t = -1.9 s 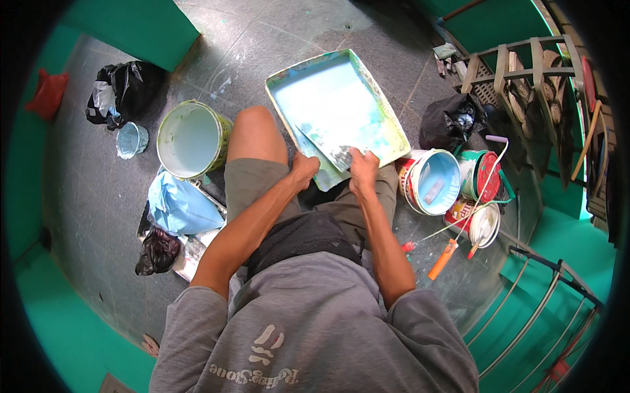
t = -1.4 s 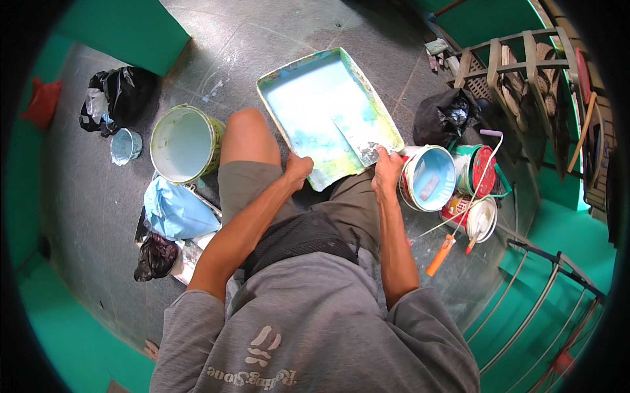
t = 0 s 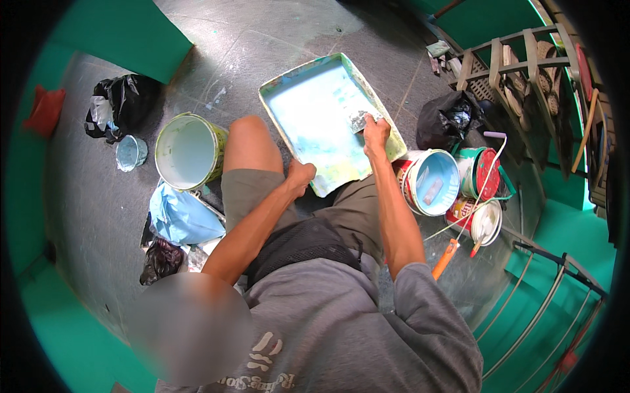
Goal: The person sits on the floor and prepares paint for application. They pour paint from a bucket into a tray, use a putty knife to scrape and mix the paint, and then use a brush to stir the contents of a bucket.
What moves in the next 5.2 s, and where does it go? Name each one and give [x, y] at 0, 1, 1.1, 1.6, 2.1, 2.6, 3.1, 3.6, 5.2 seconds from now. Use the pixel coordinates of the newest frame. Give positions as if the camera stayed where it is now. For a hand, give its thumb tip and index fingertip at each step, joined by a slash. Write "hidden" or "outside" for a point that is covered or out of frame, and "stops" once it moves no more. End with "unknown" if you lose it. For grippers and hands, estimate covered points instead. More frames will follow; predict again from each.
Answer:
wide flat putty knife: [352, 110] [333, 118] [331, 123] [322, 120] [329, 109] [329, 116] [329, 105] [338, 111] [342, 108]
left hand: [309, 169]/[302, 161] [310, 170]/[309, 160] [310, 169]/[312, 159] [301, 173]/[303, 167] [298, 169]/[296, 168] [293, 176]/[293, 171] [292, 166]/[289, 169] [303, 170]/[305, 158] [312, 172]/[308, 161]
right hand: [367, 115]/[368, 125] [346, 120]/[351, 131] [342, 122]/[345, 127] [338, 118]/[346, 133] [343, 119]/[342, 125] [345, 117]/[347, 132] [345, 115]/[346, 123] [352, 116]/[352, 125] [356, 111]/[356, 117]

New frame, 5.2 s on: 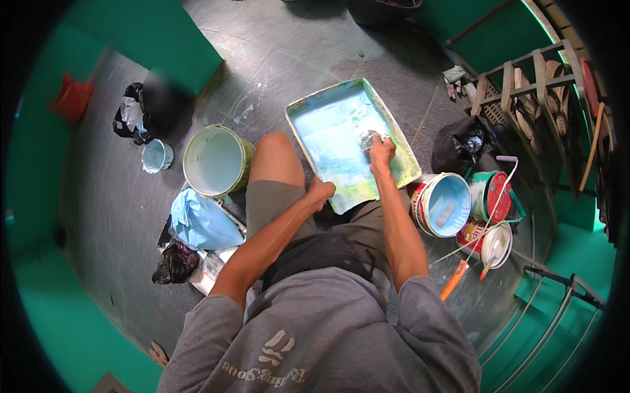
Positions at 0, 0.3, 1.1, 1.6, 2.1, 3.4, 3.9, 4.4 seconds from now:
wide flat putty knife: [362, 131] [361, 124] [343, 130] [339, 131] [334, 140] [368, 128] [369, 131] [362, 133]
right hand: [375, 135]/[374, 140] [374, 130]/[374, 137] [359, 134]/[359, 138] [353, 138]/[353, 145] [348, 144]/[349, 148] [384, 134]/[384, 141] [382, 135]/[381, 141] [376, 138]/[377, 147]

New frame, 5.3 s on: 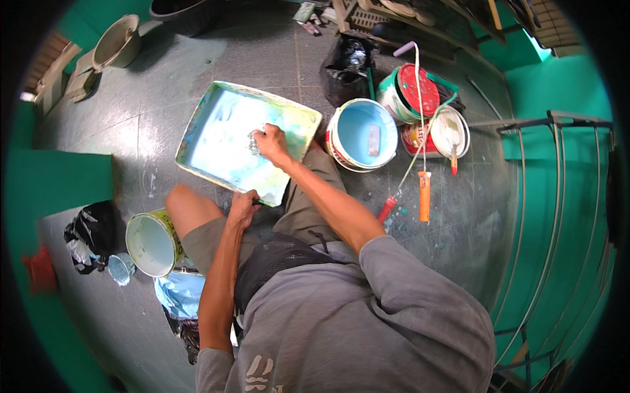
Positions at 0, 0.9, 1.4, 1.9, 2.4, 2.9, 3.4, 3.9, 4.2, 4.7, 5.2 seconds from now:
wide flat putty knife: [243, 139] [255, 128] [267, 146] stops
paintbrush with red-tipped handle: [452, 143] [452, 143] [452, 143] [452, 143] [448, 140] [438, 141] [432, 155] [448, 153] [380, 148] [318, 159] [299, 171]
red-handled green paint roller: [413, 160] [413, 160] [413, 160] [413, 160] [413, 160] [413, 160] [413, 160] [413, 160] [413, 160] [413, 160] [399, 165]
left hand: [257, 194]/[256, 195] [255, 192]/[256, 194] [250, 191]/[253, 192] [247, 192]/[247, 196] [227, 185]/[216, 170] [283, 186]/[286, 164] [284, 195]/[288, 175] [332, 196]/[332, 186] [377, 183]/[374, 172] [319, 188]/[320, 186] [296, 200]/[300, 195]
right hand: [255, 130]/[265, 137] [263, 137]/[266, 132] [278, 153]/[284, 149] [450, 151]/[455, 151] [443, 157]/[449, 158] [438, 156]/[444, 154] [435, 172]/[439, 170] [442, 178]/[441, 178] [383, 186]/[383, 182] [375, 227]/[386, 225] [368, 216]/[376, 216]

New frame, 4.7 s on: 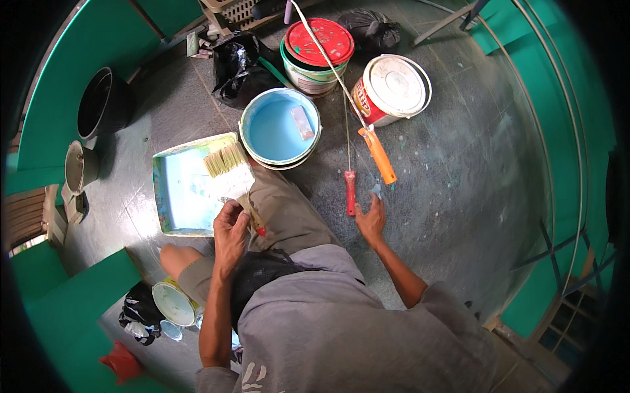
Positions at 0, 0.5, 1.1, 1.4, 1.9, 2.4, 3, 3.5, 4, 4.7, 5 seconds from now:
paintbrush with red-tipped handle: [237, 184] [232, 202] [233, 200] [234, 200] [236, 205] [238, 205] [237, 198] [228, 202] stops
red-handled green paint roller: [348, 130] [349, 128] [365, 111] [367, 111] [364, 105] [363, 117] [366, 107] [373, 92] [361, 99] [366, 102] [372, 89]
left hand: [247, 212]/[249, 208] [239, 229]/[241, 222] [240, 228]/[243, 223] [240, 229]/[243, 223] [244, 232]/[247, 225] [245, 231]/[247, 224] [245, 227]/[247, 218] [238, 229]/[239, 223] stops
right hand: [356, 203]/[369, 194] [353, 191]/[361, 187] [367, 188]/[376, 185] [372, 187]/[381, 183] [368, 183]/[379, 179] [357, 188]/[366, 187] [359, 181]/[369, 179] [374, 174]/[385, 169] [379, 174]/[393, 168] [387, 169]/[395, 164] [401, 168]/[408, 161]

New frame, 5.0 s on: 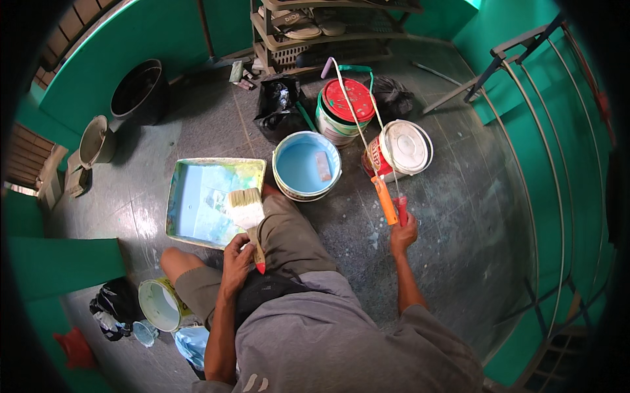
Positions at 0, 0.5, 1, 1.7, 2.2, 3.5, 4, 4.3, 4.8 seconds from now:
paintbrush with red-tipped handle: [249, 218] [249, 219] [248, 219] [248, 218] [248, 218] [253, 217] [248, 212] [256, 180] [292, 151]
red-handled green paint roller: [386, 147] [383, 133] [366, 133] [364, 140] [367, 145] stops
left hand: [252, 244]/[256, 240] [253, 244]/[256, 240] [251, 244]/[254, 241] [249, 243]/[253, 241] [249, 243]/[254, 240] [253, 242]/[257, 240] [249, 234]/[252, 230] [257, 203]/[260, 200] [288, 172]/[288, 171]
right hand: [399, 218]/[406, 213] [416, 196]/[421, 190] [409, 193]/[413, 183] [404, 190]/[409, 184] [400, 167]/[402, 164] [412, 166]/[410, 160] [416, 169]/[410, 160] [412, 179]/[407, 171] [408, 187]/[408, 180]

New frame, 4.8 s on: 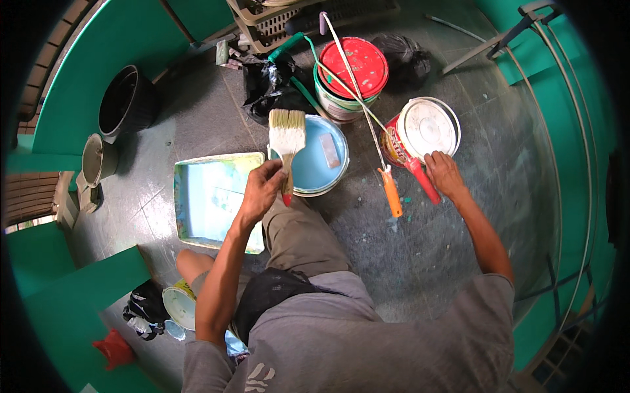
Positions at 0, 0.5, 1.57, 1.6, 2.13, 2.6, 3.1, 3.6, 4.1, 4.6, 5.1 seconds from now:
paintbrush with red-tipped handle: [286, 144] [318, 104] [324, 107] stops
red paint bucket with white lid: [420, 132] [422, 133] [426, 122] [427, 121] [430, 121] [428, 121] [434, 127] [436, 127] [426, 130] stops
left hand: [284, 171]/[286, 167] [313, 126]/[314, 122] [422, 152]/[417, 145] [422, 149]/[417, 144] [424, 131]/[415, 128] [426, 130]/[419, 128] [427, 132]/[415, 129] [411, 133]/[398, 128] [205, 217]/[215, 220] [212, 258]/[222, 261] [206, 321]/[212, 319]
right hand: [429, 168]/[429, 161] [429, 168]/[431, 163] [433, 145]/[437, 142] [433, 143]/[437, 140] [435, 140]/[440, 135] [438, 141]/[442, 134] [440, 140]/[443, 134] [437, 133]/[441, 129] [396, 149]/[399, 145] [315, 200]/[322, 203] [292, 214]/[298, 214]

